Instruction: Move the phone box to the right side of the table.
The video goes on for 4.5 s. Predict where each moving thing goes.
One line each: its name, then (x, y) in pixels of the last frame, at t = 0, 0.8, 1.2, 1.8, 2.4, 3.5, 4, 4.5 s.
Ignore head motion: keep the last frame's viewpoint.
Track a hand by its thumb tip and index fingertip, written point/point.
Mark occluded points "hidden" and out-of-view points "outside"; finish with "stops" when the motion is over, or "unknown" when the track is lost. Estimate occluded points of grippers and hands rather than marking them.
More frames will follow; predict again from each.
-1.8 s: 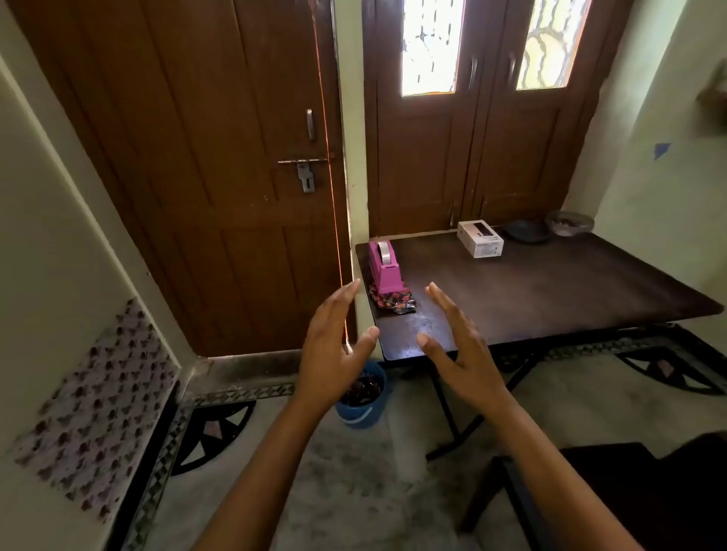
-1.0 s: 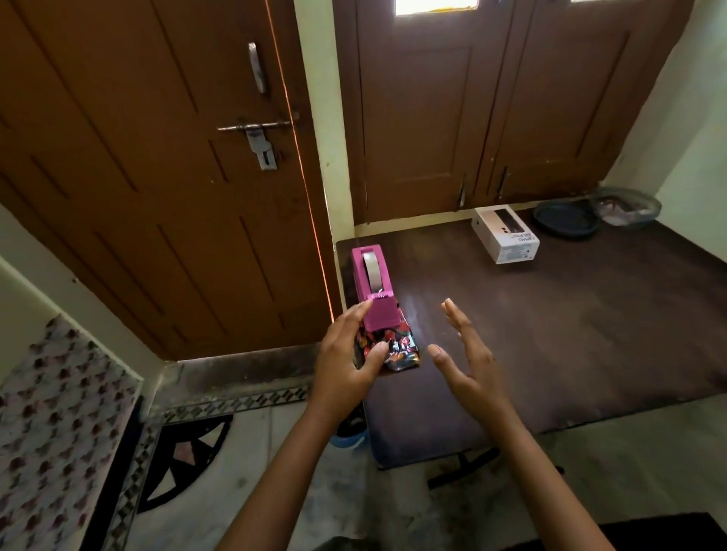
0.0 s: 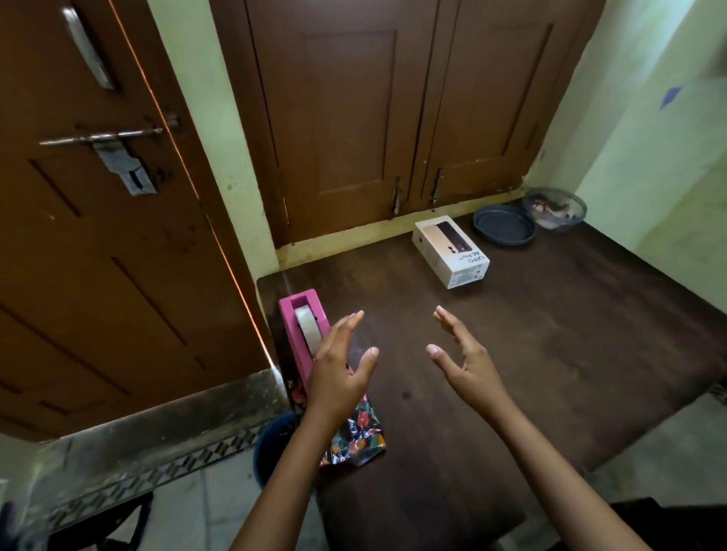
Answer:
white phone box: (450, 251) (450, 249) (451, 255) (491, 320) (568, 369) (599, 354) (676, 329) (707, 333)
left hand: (376, 344)/(363, 307) (449, 253)/(425, 246) (457, 263)/(440, 249) (499, 336)/(482, 315) (572, 363)/(565, 342) (622, 389)/(582, 356) (684, 356)/(655, 322) (675, 349)/(657, 318)
right hand: (427, 346)/(434, 306) (474, 251)/(480, 233) (472, 259)/(467, 248) (527, 330)/(525, 321) (578, 318)/(562, 312) (653, 350)/(640, 328) outside outside

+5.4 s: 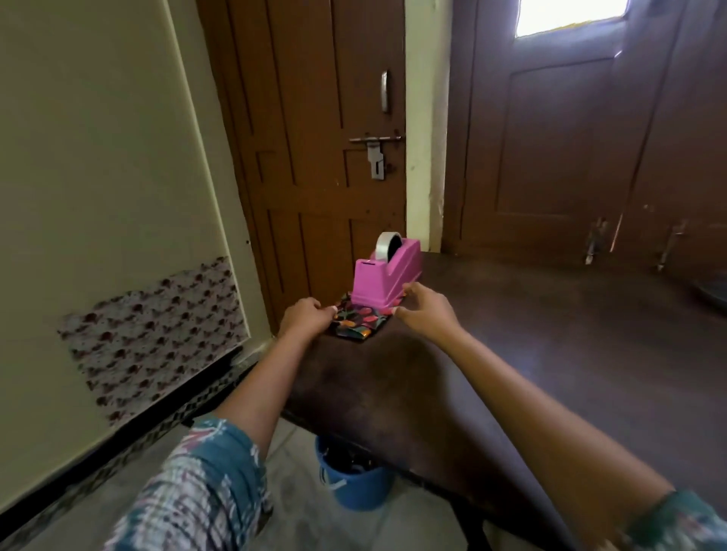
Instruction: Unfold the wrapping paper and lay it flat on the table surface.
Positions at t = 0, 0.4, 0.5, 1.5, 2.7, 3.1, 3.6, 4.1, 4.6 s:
pink tape dispenser: (387, 273) (385, 274) (385, 273) (468, 346) (466, 366) stops
floral wrapping paper: (360, 320) (360, 325) (360, 324) (424, 423) (409, 396) (610, 374) (619, 406) (674, 399) (702, 404)
left hand: (337, 306)/(324, 311) (354, 307)/(336, 307) (354, 308)/(337, 306) (412, 405)/(412, 394) (385, 392)/(378, 351) (604, 356)/(597, 340) (608, 351)/(608, 358) (651, 366)/(658, 353) (713, 339)/(720, 349)
right hand: (394, 308)/(402, 284) (372, 285)/(387, 267) (373, 284)/(385, 268) (468, 365)/(484, 338) (507, 343)/(495, 348) (690, 371)/(674, 363) (661, 378)/(658, 365) (705, 373)/(698, 358) (721, 366)/(719, 351)

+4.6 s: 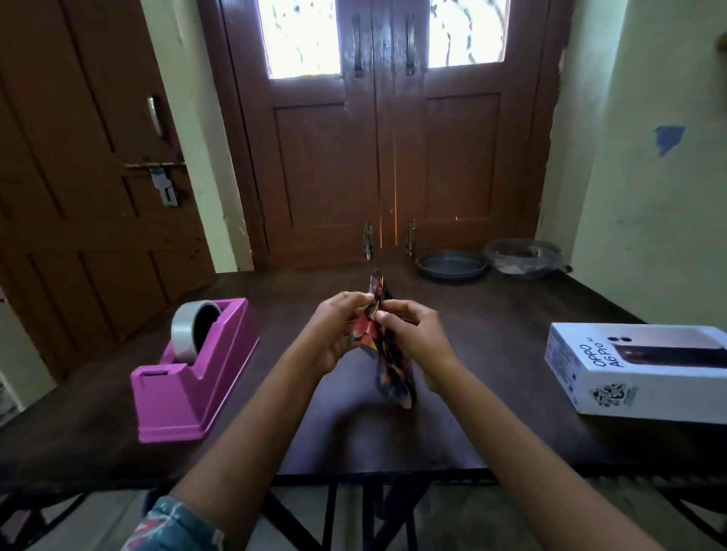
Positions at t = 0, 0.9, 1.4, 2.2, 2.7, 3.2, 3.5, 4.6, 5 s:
floral wrapping paper: (384, 341) (383, 355) (378, 338) (386, 337) (380, 330) (386, 340) (376, 342) (386, 313) (395, 299)
left hand: (371, 297)/(377, 303) (381, 308)/(386, 307) (367, 313)/(374, 314) (364, 319)/(357, 303) (320, 330)/(335, 324) (341, 341)/(350, 319) (323, 350)/(331, 330) (321, 286)/(329, 287) (388, 293)/(381, 296)
right hand: (375, 313)/(377, 304) (385, 311)/(387, 319) (407, 312)/(402, 322) (405, 321)/(415, 311) (446, 316)/(432, 315) (423, 341)/(425, 322) (426, 356)/(424, 326) (415, 312)/(425, 326) (405, 282)/(399, 298)

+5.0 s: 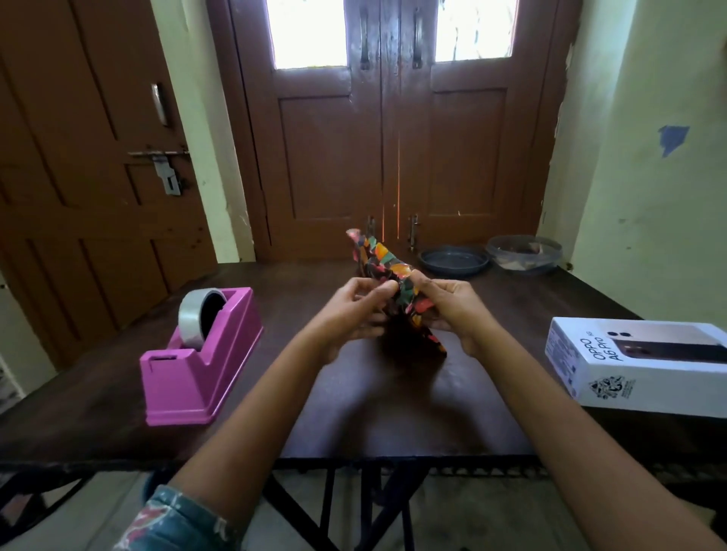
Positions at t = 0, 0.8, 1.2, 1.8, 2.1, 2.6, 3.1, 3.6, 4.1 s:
floral wrapping paper: (400, 290) (424, 285) (410, 296) (387, 306) (392, 324) (405, 342) (382, 323) (406, 317) (412, 322)
left hand: (393, 284)/(386, 287) (408, 281)/(404, 279) (380, 272)/(382, 275) (321, 274)/(350, 279) (354, 285)/(339, 271) (399, 290)/(381, 270) (294, 287)/(286, 287) (349, 284)/(334, 270) (370, 273)/(365, 245)
right hand: (411, 273)/(404, 290) (414, 283)/(404, 283) (412, 289)/(403, 291) (437, 281)/(441, 305) (403, 280)/(421, 296) (430, 305)/(423, 297) (453, 307)/(467, 290) (454, 306)/(455, 306) (469, 281)/(457, 287)

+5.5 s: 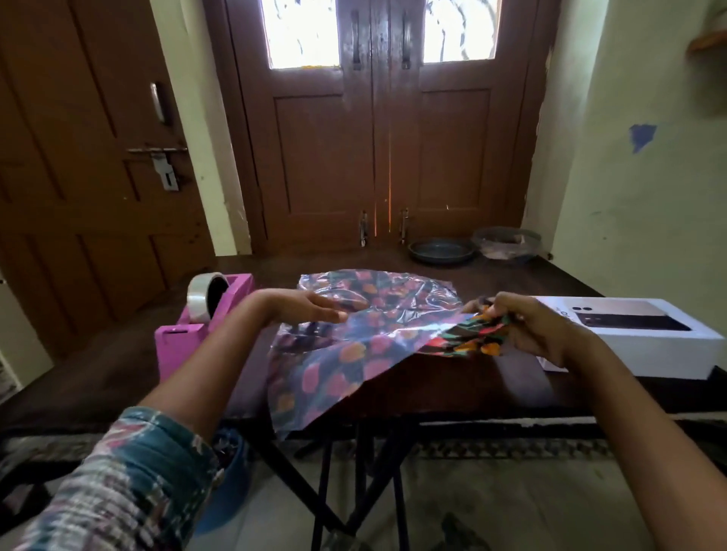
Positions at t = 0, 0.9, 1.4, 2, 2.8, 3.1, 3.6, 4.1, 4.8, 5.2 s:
floral wrapping paper: (369, 332) (376, 345) (395, 360) (377, 357) (383, 341) (382, 338) (382, 337) (406, 351) (394, 343) (390, 341)
left hand: (350, 319)/(353, 317) (337, 285)/(336, 285) (323, 272)/(308, 263) (342, 289)/(337, 282) (358, 308)/(347, 293) (350, 328)/(340, 311) (351, 329)/(340, 313) (420, 272)/(415, 260) (423, 289)/(422, 275) (424, 289)/(423, 275)
right hand: (484, 323)/(456, 318) (345, 319)/(346, 305) (333, 327)/(340, 303) (363, 283)/(364, 277) (408, 302)/(421, 295) (427, 336)/(437, 316) (449, 324)/(462, 314) (453, 268)/(456, 271) (442, 273)/(452, 270) (438, 271)/(450, 270)

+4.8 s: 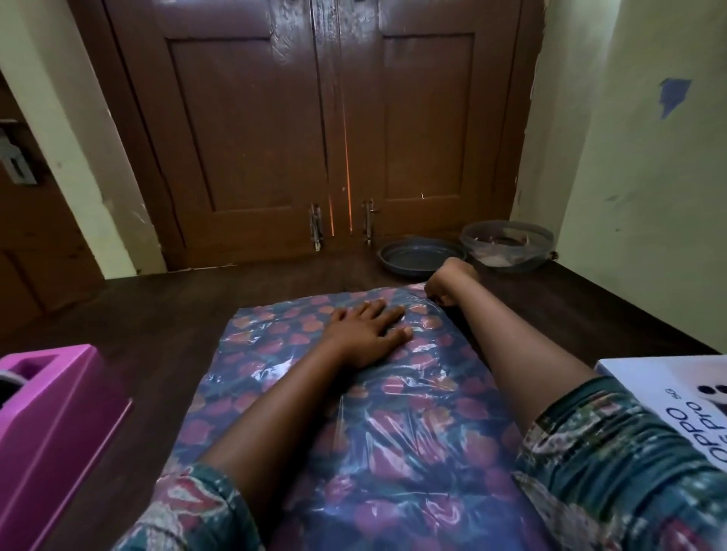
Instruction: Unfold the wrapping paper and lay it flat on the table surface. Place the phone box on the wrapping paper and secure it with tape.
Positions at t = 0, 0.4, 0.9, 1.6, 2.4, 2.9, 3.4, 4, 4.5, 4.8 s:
white phone box: (679, 398) (679, 398) (679, 398) (679, 398) (679, 398) (679, 398) (679, 398) (576, 320) (348, 353) (348, 362)
floral wrapping paper: (369, 415) (363, 414) (363, 413) (371, 417) (358, 508) outside hidden hidden hidden hidden
left hand: (408, 329)/(403, 302) (409, 328)/(404, 301) (408, 326)/(403, 300) (408, 327)/(404, 303) (325, 354)/(321, 332) (288, 460)/(272, 402) (529, 409)/(479, 355) (602, 345)/(556, 336) (268, 386)/(276, 368) (269, 388)/(276, 383)
right hand: (429, 294)/(443, 288) (425, 291)/(440, 288) (413, 273)/(420, 269) (429, 298)/(437, 296) (402, 372)/(419, 336) (418, 474)/(424, 401) (697, 363)/(677, 300) outside (424, 363)/(445, 377) (413, 374)/(431, 378)

